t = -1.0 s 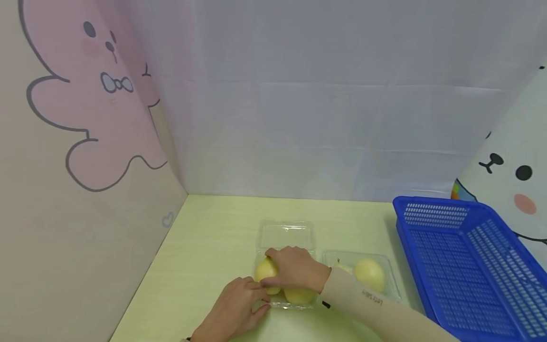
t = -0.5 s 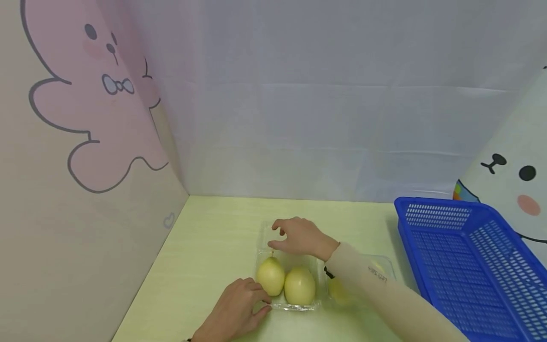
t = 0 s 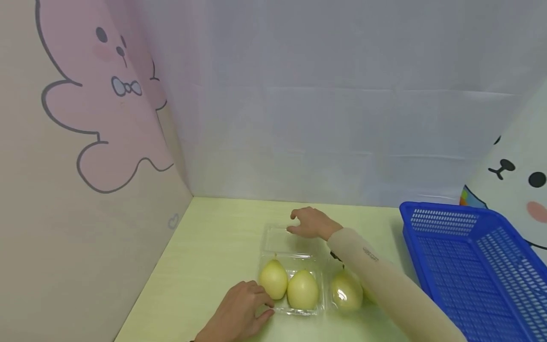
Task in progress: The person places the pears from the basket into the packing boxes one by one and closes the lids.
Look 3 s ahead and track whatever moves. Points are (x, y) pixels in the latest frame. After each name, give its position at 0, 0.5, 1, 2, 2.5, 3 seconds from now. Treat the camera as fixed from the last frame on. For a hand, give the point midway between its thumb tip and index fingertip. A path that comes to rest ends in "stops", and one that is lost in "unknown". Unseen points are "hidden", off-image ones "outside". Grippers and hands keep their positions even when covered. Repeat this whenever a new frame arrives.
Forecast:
right hand: (289, 225) (291, 229) (295, 210) (289, 292) (300, 309) (301, 307)

